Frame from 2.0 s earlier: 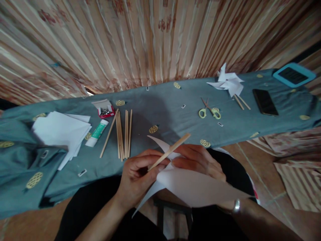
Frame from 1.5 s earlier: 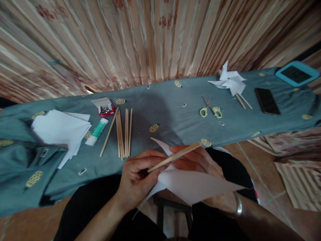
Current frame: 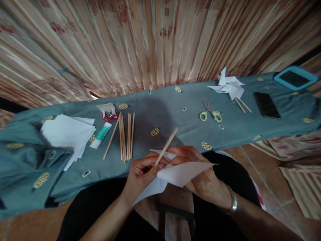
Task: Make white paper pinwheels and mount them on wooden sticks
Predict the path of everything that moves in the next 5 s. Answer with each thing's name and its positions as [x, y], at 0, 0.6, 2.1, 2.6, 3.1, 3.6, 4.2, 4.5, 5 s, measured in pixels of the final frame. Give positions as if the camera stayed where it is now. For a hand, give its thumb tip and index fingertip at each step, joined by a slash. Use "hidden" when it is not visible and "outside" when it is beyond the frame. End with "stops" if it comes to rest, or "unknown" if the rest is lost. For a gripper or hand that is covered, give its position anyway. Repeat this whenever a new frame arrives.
white paper pinwheel: [168, 171] [168, 168] [170, 173] [187, 170] [188, 171] [188, 173] [190, 170] [189, 169] [186, 168]
wooden stick: [165, 149] [161, 145] [159, 148] [162, 157] [171, 165] [175, 163] [180, 159] stops
left hand: [168, 165]/[170, 166] [168, 161]/[170, 162] [174, 163]/[167, 169] [162, 167]/[164, 163] [166, 176]/[170, 173] [177, 180]/[169, 190] [179, 187]/[172, 190] [177, 185]/[176, 176] [172, 180]/[175, 174]
right hand: [176, 171]/[169, 165] [178, 169]/[171, 163] [178, 175]/[173, 169] [201, 173]/[194, 165] [198, 183]/[195, 167] [197, 181]/[194, 165] [205, 177]/[194, 165] [198, 177]/[194, 165] [198, 174]/[192, 162]

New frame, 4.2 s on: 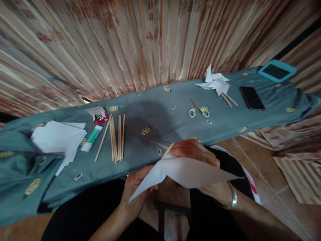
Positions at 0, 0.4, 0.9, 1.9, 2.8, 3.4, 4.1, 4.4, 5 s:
white paper pinwheel: [168, 163] [168, 163] [167, 162] [168, 161] [151, 162] [149, 170] [146, 165] [146, 165] [143, 163]
wooden stick: [165, 155] [165, 155] [164, 156] [163, 158] [150, 189] [150, 159] [158, 158] stops
left hand: [161, 180]/[158, 185] [161, 179]/[162, 172] [156, 175]/[162, 170] [157, 178]/[154, 192] [152, 178]/[155, 182] [152, 173]/[156, 187] [150, 176]/[159, 195] [153, 174]/[157, 193] [151, 176]/[160, 197]
right hand: [182, 168]/[170, 158] [178, 169]/[172, 158] [179, 167]/[171, 156] [179, 161]/[171, 162] [152, 164]/[160, 161] [157, 163]/[152, 162] [156, 160]/[148, 156] [155, 159]/[150, 157] [153, 156]/[148, 156]

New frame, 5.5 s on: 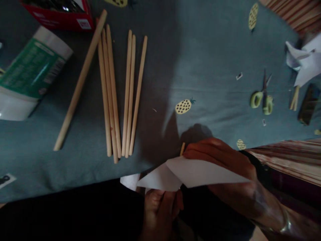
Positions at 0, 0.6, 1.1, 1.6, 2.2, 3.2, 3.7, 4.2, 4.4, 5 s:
white paper pinwheel: [174, 171] [179, 154] [179, 155] [180, 153] [179, 151] [177, 148] [180, 151] [179, 152] [180, 149] [180, 147]
wooden stick: [182, 151] [179, 172] [176, 198] [177, 194] [175, 189] [175, 185] [177, 189] [177, 191] [178, 191] [177, 185]
left hand: [177, 186]/[178, 208] [190, 203]/[186, 183] [192, 206]/[184, 178] [190, 206]/[184, 178] [187, 198]/[184, 178] [184, 196]/[183, 174] [189, 203]/[185, 176] [190, 202]/[184, 175] [190, 202]/[185, 183] [187, 195]/[184, 185]
right hand: [198, 163]/[185, 159] [185, 153]/[189, 159] [185, 155]/[193, 155] [184, 155]/[191, 154] [183, 152]/[189, 153] [180, 150]/[186, 151] [185, 153]/[190, 153] [185, 151]/[189, 150] stops

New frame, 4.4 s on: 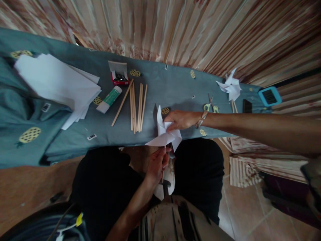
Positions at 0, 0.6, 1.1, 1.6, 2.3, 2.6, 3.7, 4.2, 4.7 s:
white paper pinwheel: [166, 132] [166, 131] [166, 132] [165, 130] [164, 131] [165, 131] [165, 127] [173, 117] [188, 61]
wooden stick: [165, 150] [165, 148] [165, 146] [165, 149] [164, 149] [165, 149] [166, 154] [171, 150] [180, 103]
left hand: [169, 148]/[170, 150] [168, 146]/[170, 151] [169, 147]/[170, 150] [169, 146]/[170, 150] [169, 146]/[170, 150] [169, 147]/[170, 150] [173, 148]/[170, 148] [181, 141]/[175, 142] [194, 91]/[183, 96]
right hand: [167, 132]/[170, 131] [168, 132]/[171, 132] [167, 132]/[171, 133] [168, 131]/[169, 131] [168, 131]/[170, 131] [167, 132]/[170, 131] [173, 123]/[171, 115] [198, 122]/[196, 115] unknown

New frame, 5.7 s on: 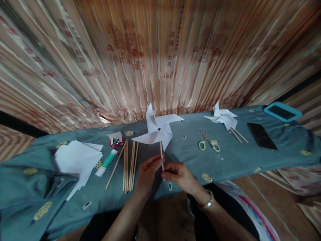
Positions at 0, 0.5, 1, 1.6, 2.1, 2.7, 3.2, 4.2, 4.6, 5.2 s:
white paper pinwheel: [160, 129] [166, 133] [171, 135] [169, 135] [165, 133] [168, 134] [167, 133] [164, 132] [172, 136] [168, 134]
wooden stick: [162, 156] [167, 159] [170, 160] [170, 162] [165, 159] [167, 159] [166, 158] [165, 159] [169, 163] [167, 159]
left hand: [165, 159]/[163, 156] [171, 165]/[167, 161] [173, 166]/[170, 162] [173, 165]/[171, 162] [169, 164]/[166, 160] [170, 164]/[166, 160] [170, 163]/[167, 159] [168, 163]/[166, 159] [173, 167]/[169, 163] [170, 164]/[167, 160]
right hand: [159, 176]/[161, 178] [188, 140]/[184, 134] [188, 142]/[184, 138] [180, 147]/[178, 143] [192, 140]/[189, 137] [189, 144]/[186, 144] [188, 146]/[185, 147] [191, 151]/[186, 155] [192, 143]/[189, 139] [185, 149]/[183, 149]

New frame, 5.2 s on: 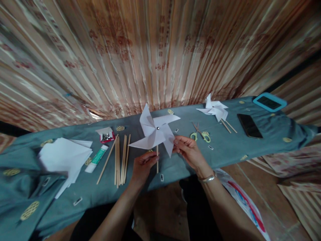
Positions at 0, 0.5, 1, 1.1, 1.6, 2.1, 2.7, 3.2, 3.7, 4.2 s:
white paper pinwheel: [157, 128] [156, 128] [156, 127] [155, 127] [169, 134] [175, 138] [175, 140] [171, 138] [168, 134] [180, 143]
wooden stick: [157, 152] [158, 165] [157, 164] [157, 162] [161, 156] [164, 160] [162, 167] [160, 170] [160, 167] [164, 172]
left hand: [161, 157]/[158, 153] [161, 156]/[160, 153] [160, 156]/[159, 153] [158, 156]/[157, 152] [161, 161]/[162, 158] [164, 165]/[164, 162] [165, 166]/[165, 164] [164, 164]/[163, 163] [163, 162]/[163, 161] [167, 170]/[168, 170]
right hand: [173, 142]/[172, 142] [164, 148]/[163, 151] [161, 152]/[159, 155] [169, 147]/[165, 152] [191, 131]/[187, 123] [191, 143]/[183, 132] [180, 145]/[178, 137] [173, 144]/[172, 136] [185, 137]/[178, 135] [197, 127]/[185, 124]

